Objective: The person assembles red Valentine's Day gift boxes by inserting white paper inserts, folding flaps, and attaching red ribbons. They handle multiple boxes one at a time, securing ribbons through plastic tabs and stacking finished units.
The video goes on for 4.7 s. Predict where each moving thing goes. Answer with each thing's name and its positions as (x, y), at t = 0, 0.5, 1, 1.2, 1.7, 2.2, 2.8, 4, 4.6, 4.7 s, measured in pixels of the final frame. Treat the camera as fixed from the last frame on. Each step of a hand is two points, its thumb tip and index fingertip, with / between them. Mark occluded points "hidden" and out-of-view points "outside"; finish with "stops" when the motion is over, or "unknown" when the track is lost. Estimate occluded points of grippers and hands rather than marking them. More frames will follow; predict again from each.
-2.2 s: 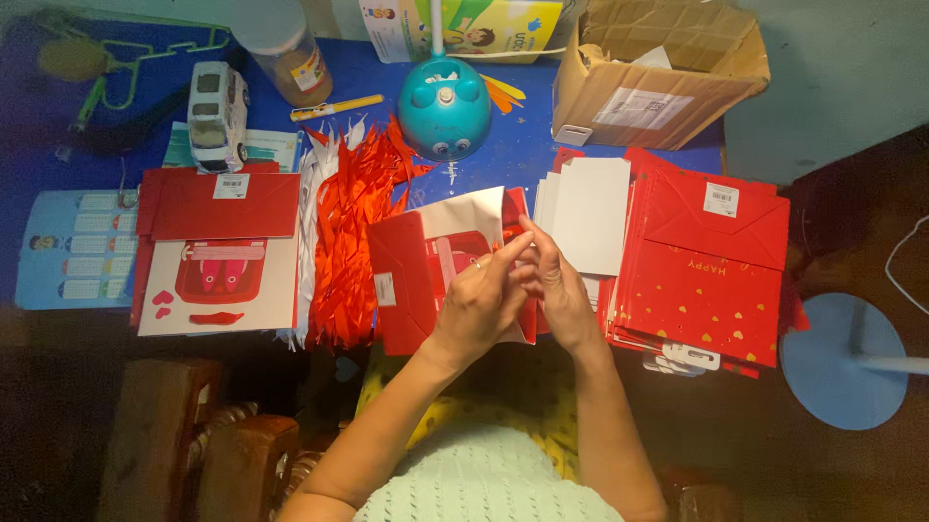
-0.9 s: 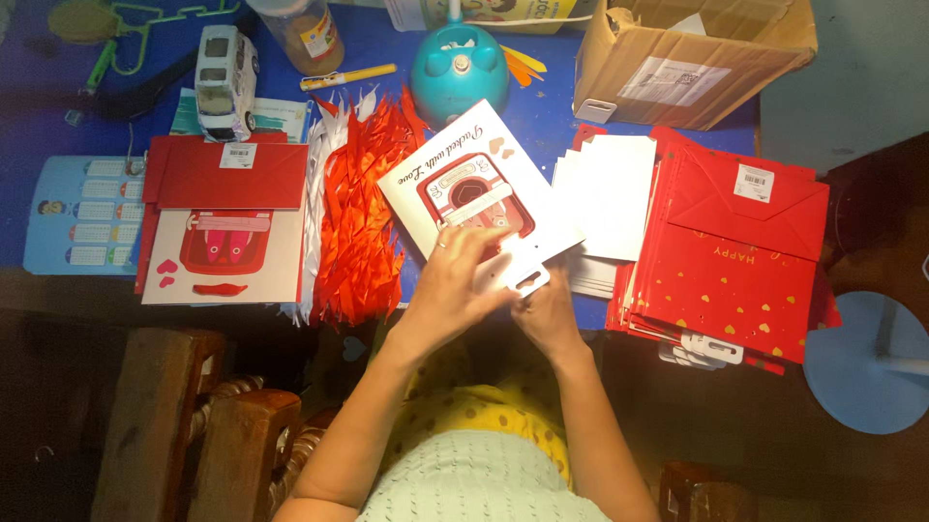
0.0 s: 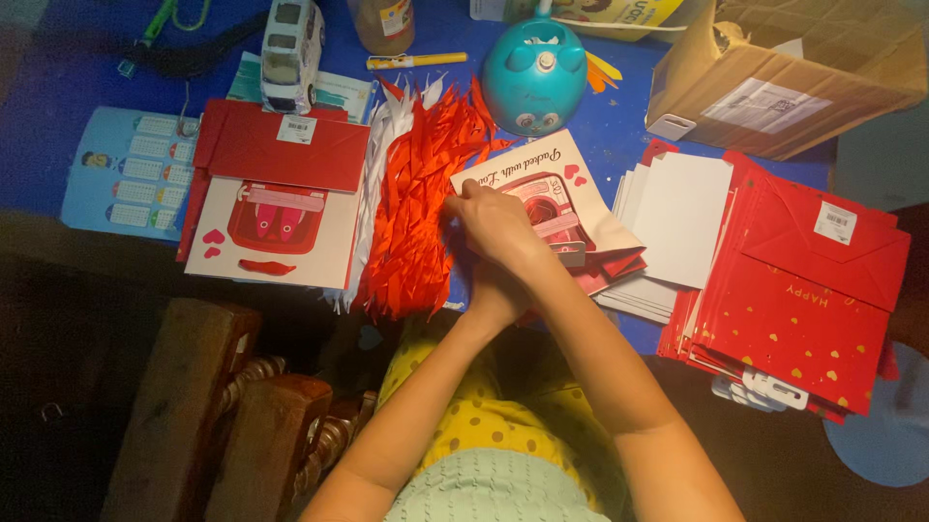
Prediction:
cream "Packed with Love" gift bag: (549, 216) (548, 215) (538, 232) (534, 221) (541, 219) (544, 233) (545, 230) (559, 239) stops
red satin ribbon: hidden hidden (477, 155) (485, 140) (614, 275) (584, 297) (561, 286) (539, 250) (556, 294) (555, 293)
left hand: (551, 265)/(536, 240) (553, 270)/(537, 251) (556, 269)/(545, 269) (560, 268)/(551, 265) (547, 269)/(541, 266) (546, 281)/(543, 279) (548, 287)/(552, 272) (489, 204)/(493, 203) (576, 234)/(578, 229) (581, 239)/(583, 236)
right hand: (466, 220)/(453, 213) (468, 245)/(455, 227) (495, 135)/(494, 134) (507, 94)/(501, 96) (831, 350)/(806, 334) (575, 305)/(577, 299) (562, 293)/(569, 293) (588, 301)/(593, 272) (590, 301)/(641, 260) (593, 301)/(647, 260)

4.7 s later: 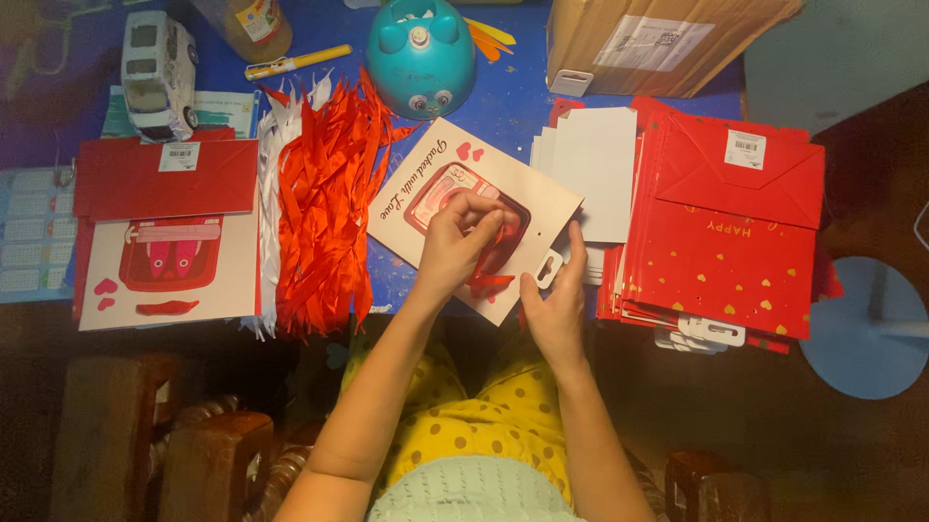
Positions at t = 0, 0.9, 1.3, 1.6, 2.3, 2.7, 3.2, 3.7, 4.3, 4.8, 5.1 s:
cream "Packed with Love" gift bag: (479, 215) (462, 215) (459, 216) (460, 216) (467, 215) (467, 210) (480, 217) (485, 224) (539, 243) (411, 194) (230, 171)
red satin ribbon: (486, 276) (514, 252) (493, 258) (505, 247) (540, 254) (501, 239) (509, 242) (511, 248) (555, 300) (331, 287) (205, 279)
left hand: (499, 215)/(503, 212) (520, 241)/(517, 236) (494, 222)/(506, 213) (503, 243)/(512, 225) (511, 295)/(513, 242) (489, 268)/(503, 222) (497, 284)/(521, 238) (498, 281)/(528, 247) (535, 350)/(561, 322) (444, 373)/(412, 282) (283, 346)/(243, 263)
right hand: (526, 275)/(571, 223) (544, 249)/(536, 231) (540, 235)/(539, 237) (578, 241)/(568, 240) (622, 258)/(614, 255) (500, 305)/(499, 303) (524, 294)/(526, 292) (612, 279)/(627, 253) (623, 281)/(618, 249) (473, 276)/(462, 247) (285, 264)/(279, 219)

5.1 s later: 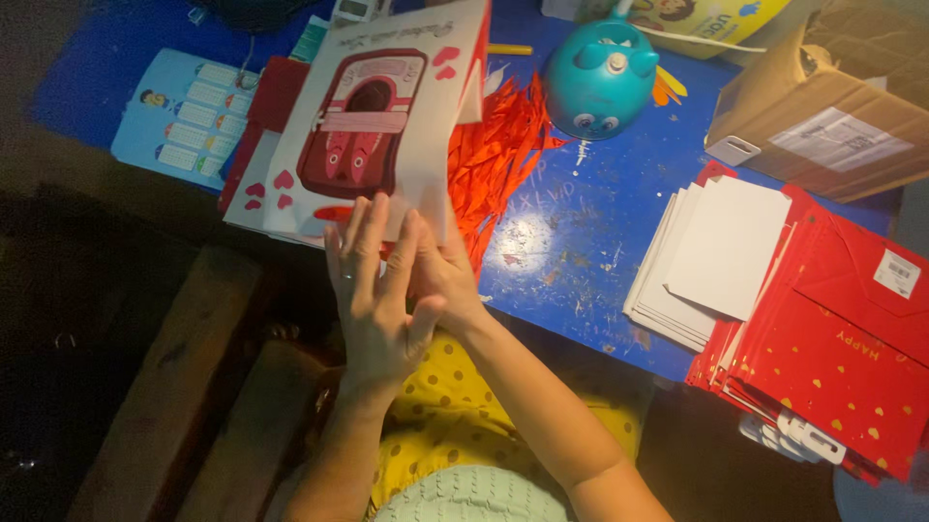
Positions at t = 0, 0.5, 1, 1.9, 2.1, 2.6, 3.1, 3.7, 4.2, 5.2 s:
cream "Packed with Love" gift bag: (374, 123) (311, 135) stops
red satin ribbon: (334, 213) (293, 197) stops
red Valentine's gift bag with gold hearts: (849, 341) (849, 341) (849, 341) (857, 335) (858, 330) (901, 345) (670, 258) (609, 224) (646, 195) (589, 209)
white card insert: (729, 246) (729, 246) (729, 246) (729, 246) (729, 246) (729, 246) (729, 246) (729, 246) (729, 246) (721, 222)
left hand: (438, 304)/(412, 215) (461, 279)/(449, 220) (674, 328)/(683, 287) (749, 397)/(751, 370) (751, 377)/(766, 363) (793, 359)/(854, 359) (668, 348)/(716, 339) (610, 266)/(631, 260) (612, 145)/(646, 124) (644, 339)/(682, 316)
right hand: (420, 226)/(424, 183) (427, 273)/(452, 211) (660, 327)/(708, 293) (813, 424)/(859, 409) (836, 431)/(879, 415) (849, 441)/(882, 424) (599, 282)/(611, 267) (574, 219)/(579, 199) (620, 262)/(609, 226) (694, 296)/(703, 263)

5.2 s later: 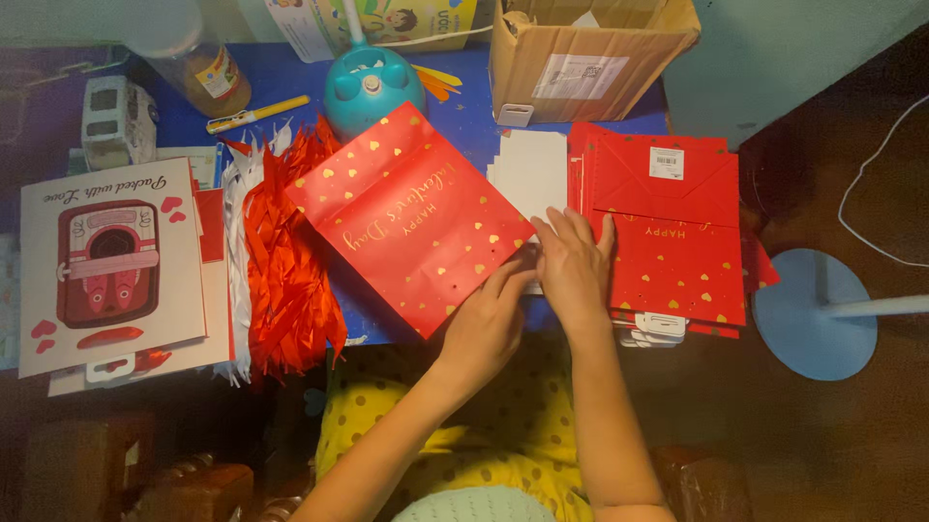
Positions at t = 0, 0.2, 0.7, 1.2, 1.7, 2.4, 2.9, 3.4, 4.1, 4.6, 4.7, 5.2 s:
red Valentine's gift bag with gold hearts: (412, 218) (396, 200) (378, 197) (360, 191) (376, 191) (414, 155) (431, 156) (434, 187) (436, 187) (417, 170) (401, 159) (426, 183)
white card insert: (536, 177) (543, 180) (529, 231) (579, 163) (388, 176) (439, 145) (448, 134) hidden hidden hidden hidden (429, 199)
left hand: (510, 307)/(527, 274) (490, 264)/(498, 220) (485, 239)/(489, 229) (411, 252)/(414, 228) (313, 219)/(317, 209) (345, 213)/(352, 143) (409, 224)/(395, 167) (459, 214)/(439, 143) (436, 230)/(426, 152) (397, 231)/(404, 149) (369, 230)/(377, 150) (390, 174)/(307, 107)
right hand: (544, 248)/(537, 218) (574, 220)/(573, 202) (583, 239)/(553, 214) (535, 226)/(558, 193) (470, 183)/(455, 166) (367, 155)/(374, 154) (372, 220)/(376, 215) (403, 251)/(406, 242) (400, 262)/(402, 247) (401, 242)/(402, 217) (420, 233)/(421, 203) (467, 224)/(556, 107)

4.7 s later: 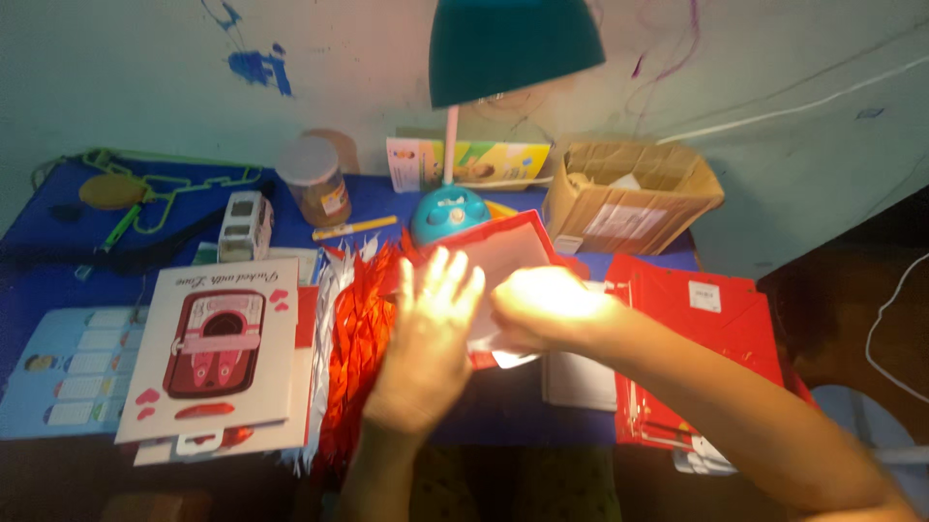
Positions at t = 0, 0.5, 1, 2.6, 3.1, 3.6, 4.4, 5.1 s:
red Valentine's gift bag with gold hearts: (491, 278) (514, 300) (502, 330) (474, 342) (475, 345) (475, 345) (471, 346) (449, 357)
red satin ribbon: hidden hidden hidden hidden hidden (391, 291) (613, 357) (566, 381)
left hand: (458, 334)/(477, 271) (490, 291)/(431, 236) (470, 383)/(422, 288) (525, 428)/(505, 363) (400, 300)/(375, 267) (398, 291)/(391, 279) (519, 375)/(510, 366) (469, 447)/(486, 406)
right hand: (496, 341)/(496, 314) (541, 337)/(619, 249) (554, 344)/(571, 285) unknown

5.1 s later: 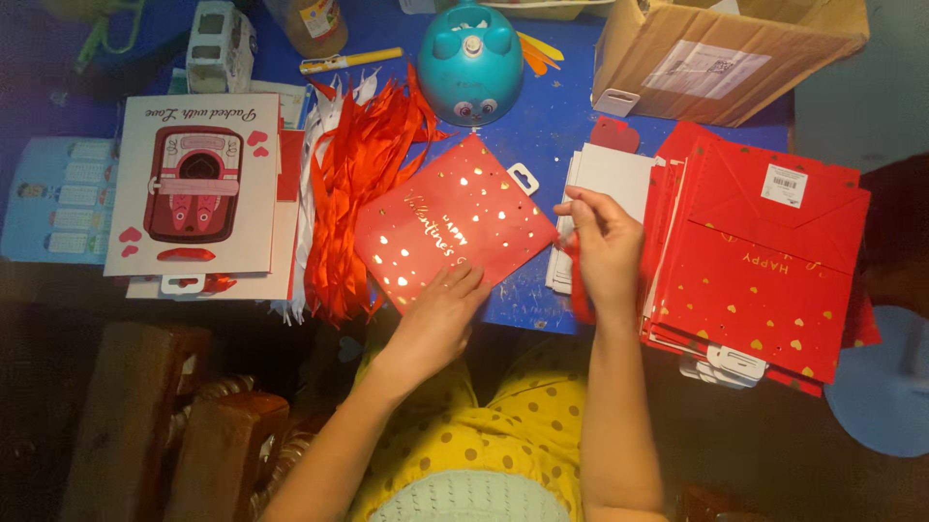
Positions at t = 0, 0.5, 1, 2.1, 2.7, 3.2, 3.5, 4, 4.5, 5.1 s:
red satin ribbon: (578, 268) (525, 237) (527, 261) (521, 253) (481, 232) (480, 224) (492, 269) (503, 262) (509, 258) (484, 237)
left hand: (462, 321)/(485, 283) (497, 259)/(495, 238) (508, 261)/(510, 257) (504, 247)/(507, 243) (403, 208)/(404, 206) (419, 196)/(421, 194) (481, 186)/(482, 184) (501, 204)/(500, 196) (505, 211)/(506, 204) (474, 185)/(495, 182)
right hand: (578, 202)/(570, 190) (527, 246)/(525, 238) (534, 258)/(528, 244) (536, 252)/(556, 213) (537, 258)/(533, 219) (541, 269)/(523, 242) (545, 269)/(530, 240) (553, 197)/(536, 183) (532, 204)/(520, 193) (525, 207)/(520, 204)

